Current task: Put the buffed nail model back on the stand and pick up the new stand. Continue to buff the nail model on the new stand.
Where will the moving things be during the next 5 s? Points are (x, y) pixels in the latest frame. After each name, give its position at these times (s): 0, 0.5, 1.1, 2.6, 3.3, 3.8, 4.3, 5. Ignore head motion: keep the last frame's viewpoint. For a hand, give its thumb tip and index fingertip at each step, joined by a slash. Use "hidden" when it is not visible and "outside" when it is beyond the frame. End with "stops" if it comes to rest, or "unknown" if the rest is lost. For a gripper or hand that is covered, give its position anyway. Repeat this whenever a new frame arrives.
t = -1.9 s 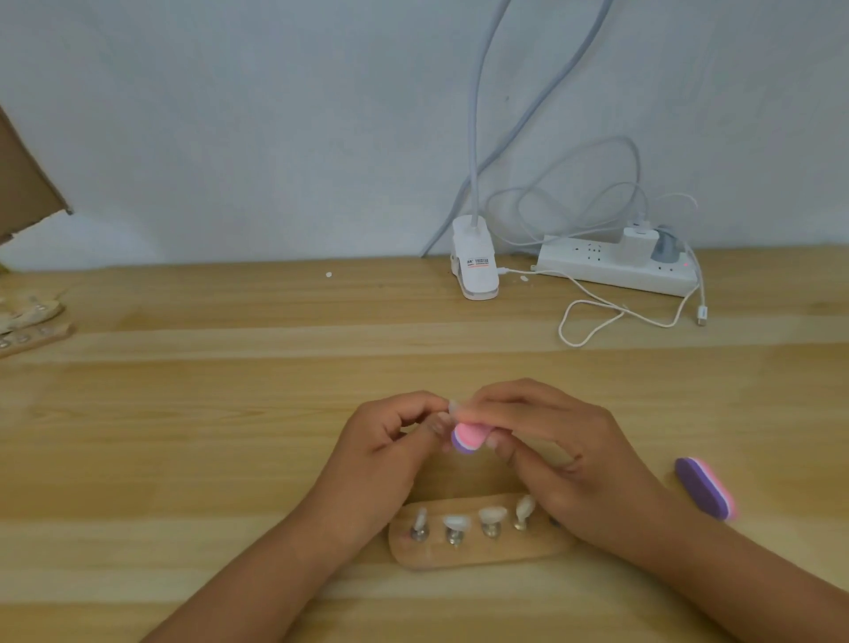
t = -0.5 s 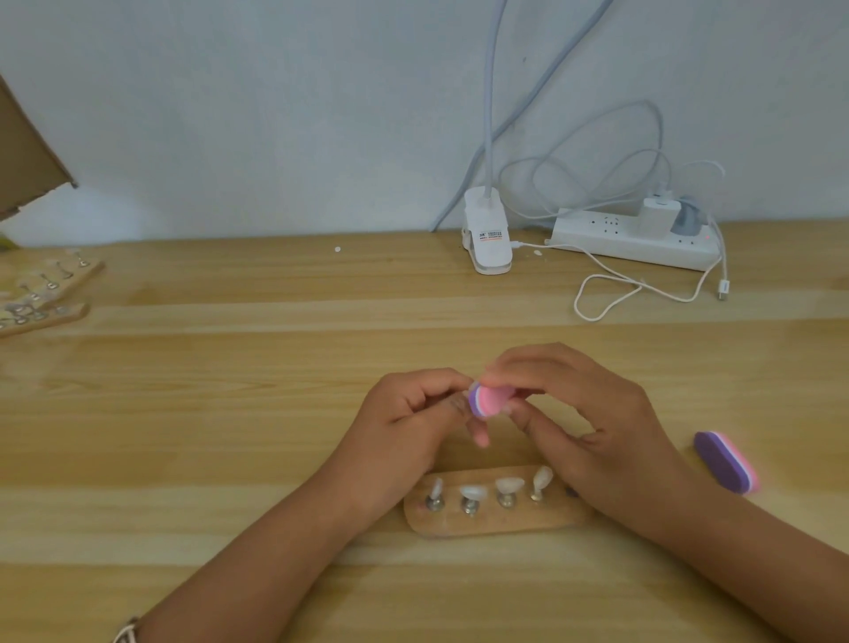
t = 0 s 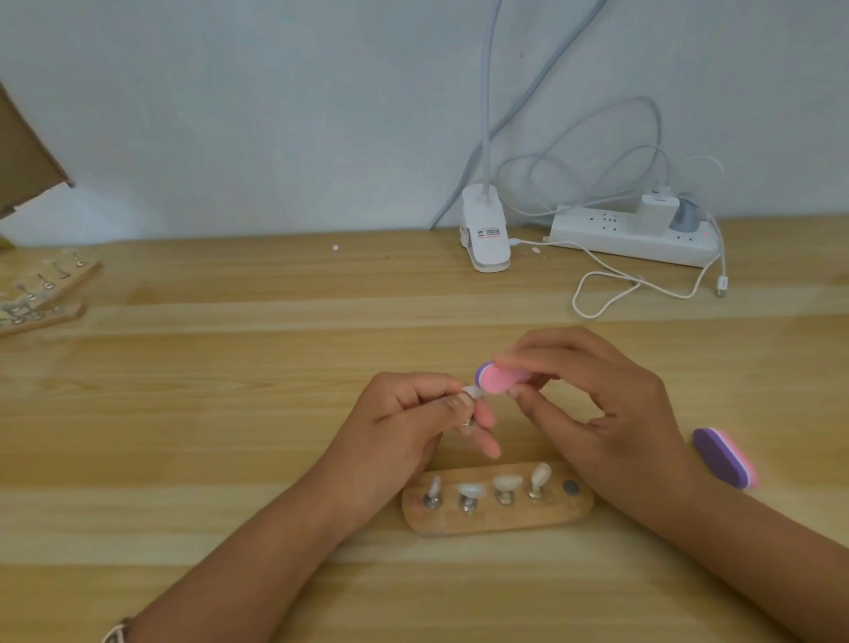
pink and purple nail buffer: (501, 378) (495, 390) (492, 392) (624, 440) (655, 440) (589, 439) (593, 447) hidden
oval wooden nail stand: (496, 501) (496, 501) (496, 501) (496, 501) (498, 507) (474, 467) (559, 404) outside
white nail model on metal peg: (471, 394) hidden hidden (528, 438) (582, 491) (556, 437) (644, 379) hidden
left hand: (473, 396)/(493, 426) (467, 389)/(470, 437) (469, 388)/(466, 433) (543, 465)/(553, 440) (491, 547)/(492, 481) (443, 489)/(456, 437) (561, 421)/(551, 370) outside
right hand: (514, 385)/(497, 364) (511, 389)/(489, 370) (512, 389)/(484, 370) (535, 455)/(517, 426) (624, 492)/(586, 426) (575, 464)/(555, 424) (620, 435)/(601, 368) outside

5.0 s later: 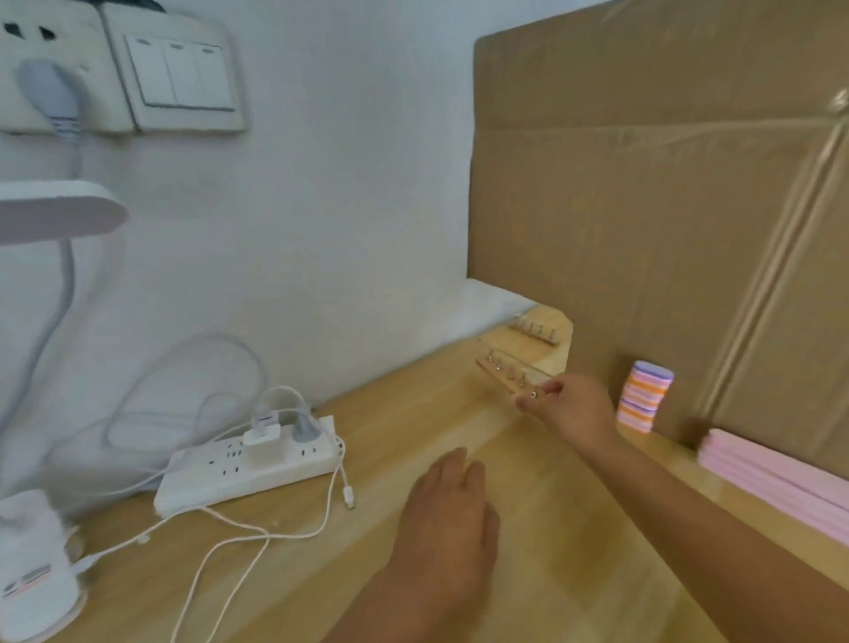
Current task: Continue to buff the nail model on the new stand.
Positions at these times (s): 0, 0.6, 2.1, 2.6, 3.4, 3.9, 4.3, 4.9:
oval wooden nail stand: (515, 375) (531, 357) hidden hidden hidden hidden hidden hidden
left hand: (491, 494)/(484, 446) (522, 446)/(506, 438) unknown
right hand: (512, 396)/(535, 403) (541, 371)/(564, 365) unknown

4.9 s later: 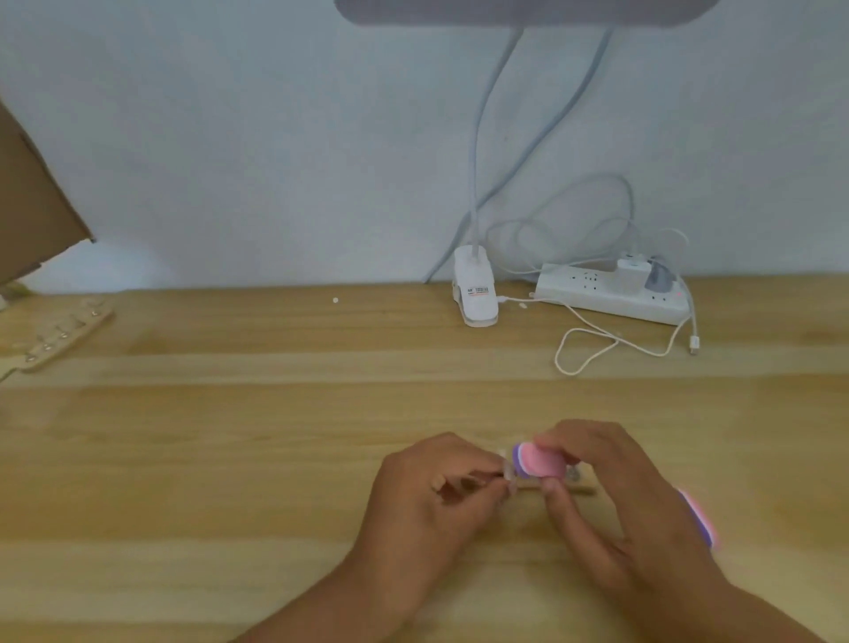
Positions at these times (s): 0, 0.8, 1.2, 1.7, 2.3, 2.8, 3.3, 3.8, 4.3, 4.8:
pink and purple nail buffer: (539, 461) (522, 485) (521, 495) (521, 488) (529, 479) (513, 502) (524, 490) (531, 488) (513, 506) (536, 478)
clear nail model on metal peg: (508, 473) (498, 503) hidden hidden hidden hidden hidden hidden hidden (507, 483)
left hand: (515, 486)/(519, 467) (514, 500)/(524, 496) (511, 501)/(525, 496) (509, 501)/(526, 502) (514, 498)/(534, 496) (510, 502)/(531, 524) (512, 499)/(532, 519) (513, 494)/(519, 530) stops
right hand: (553, 470)/(536, 436) (538, 490)/(510, 464) (536, 491)/(517, 467) (536, 489)/(514, 463) (546, 487)/(522, 456) (535, 494)/(512, 462) (547, 482)/(519, 459) (553, 477)/(528, 449) (538, 488)/(513, 461) (552, 478)/(533, 445)

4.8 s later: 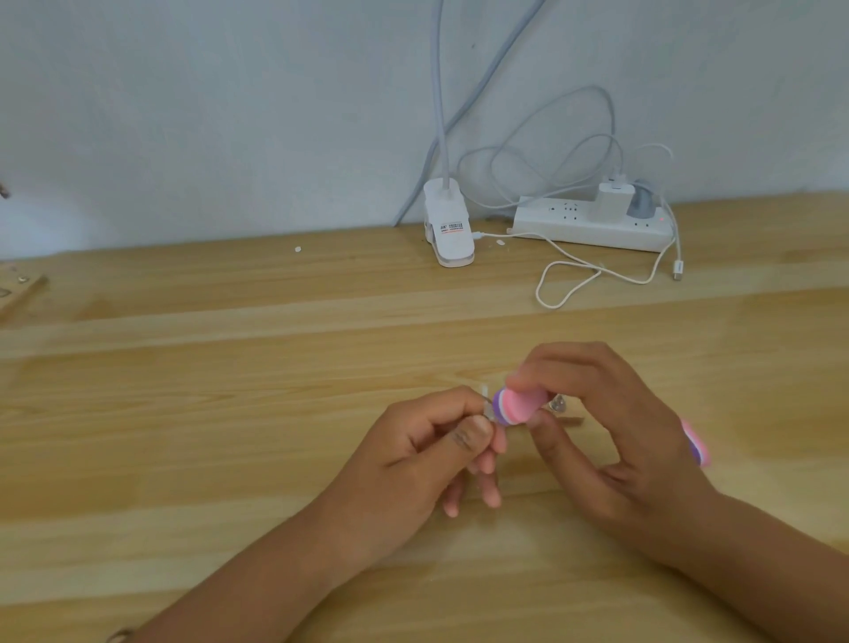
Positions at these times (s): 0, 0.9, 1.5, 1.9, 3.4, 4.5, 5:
pink and purple nail buffer: (519, 404) (486, 447) (508, 416) (507, 405) (528, 376) (529, 367) (536, 358)
clear nail model on metal peg: (488, 412) hidden hidden hidden hidden (463, 396) (463, 396)
left hand: (487, 420)/(508, 455) (505, 440)/(506, 463) (498, 422)/(519, 442) (497, 426)/(515, 443) (485, 395)/(481, 379) (490, 403)/(495, 383) (487, 392)/(487, 387)
right hand: (536, 404)/(515, 370) (520, 423)/(483, 400) (527, 408)/(501, 382) (529, 400)/(505, 373) (544, 381)/(526, 351) (541, 380)/(524, 349) (546, 375)/(532, 342)

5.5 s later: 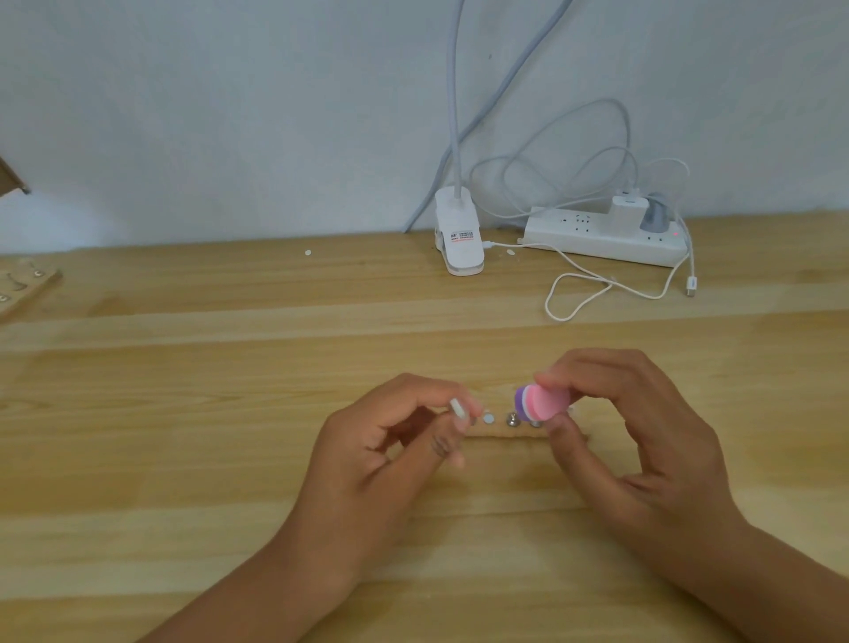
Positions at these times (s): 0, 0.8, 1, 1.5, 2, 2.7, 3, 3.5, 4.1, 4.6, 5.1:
pink and purple nail buffer: (541, 402) (480, 487) (492, 471) (537, 392) (501, 428) (497, 441) (479, 460) (521, 411) (505, 437) (515, 409) (515, 405)
clear nail model on metal peg: (459, 411) (479, 436) (484, 442) (496, 456) hidden hidden hidden (494, 440) (488, 435) (483, 432) (475, 422)
left hand: (468, 415)/(484, 415) (500, 469)/(514, 467) (505, 463)/(506, 480) (499, 461)/(514, 472) (499, 429)/(504, 452) (499, 443)/(509, 471) (504, 444)/(501, 475) (498, 441)/(515, 476) (488, 431)/(498, 472) (482, 431)/(512, 460) (478, 429)/(496, 463)
right hand: (559, 409)/(546, 373) (517, 456)/(483, 430) (524, 451)/(489, 422) (565, 398)/(543, 371) (527, 428)/(502, 392) (528, 436)/(504, 396) (517, 444)/(483, 411) (537, 414)/(518, 384) (527, 434)/(498, 402) (529, 412)/(511, 390) (539, 405)/(516, 380)

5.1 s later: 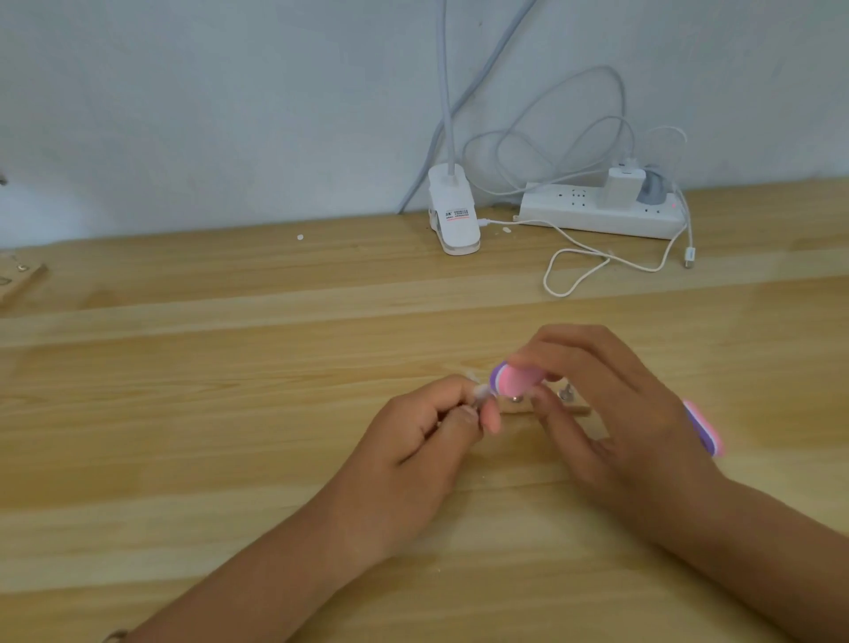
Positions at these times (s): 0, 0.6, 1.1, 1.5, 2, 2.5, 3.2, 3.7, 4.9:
pink and purple nail buffer: (517, 379) (513, 386) (510, 405) (492, 430) (494, 420) (520, 401) (509, 413) (554, 362) (572, 427)
clear nail model on metal peg: (480, 394) (479, 396) hidden hidden hidden hidden (488, 401) (496, 411) (486, 406)
left hand: (482, 404)/(501, 436) (482, 405)/(488, 443) (489, 415)/(500, 454) (494, 416)/(499, 451) (498, 415)/(502, 445) (482, 417)/(506, 445) (497, 422)/(513, 434) (484, 419)/(501, 427) (479, 414)/(489, 416)
right hand: (542, 379)/(518, 354) (540, 382)/(509, 359) (539, 396)/(500, 371) (525, 409)/(494, 387) (521, 410)/(493, 384) (539, 403)/(515, 369) (539, 406)/(502, 379) (562, 367)/(550, 335) (513, 420)/(507, 414)

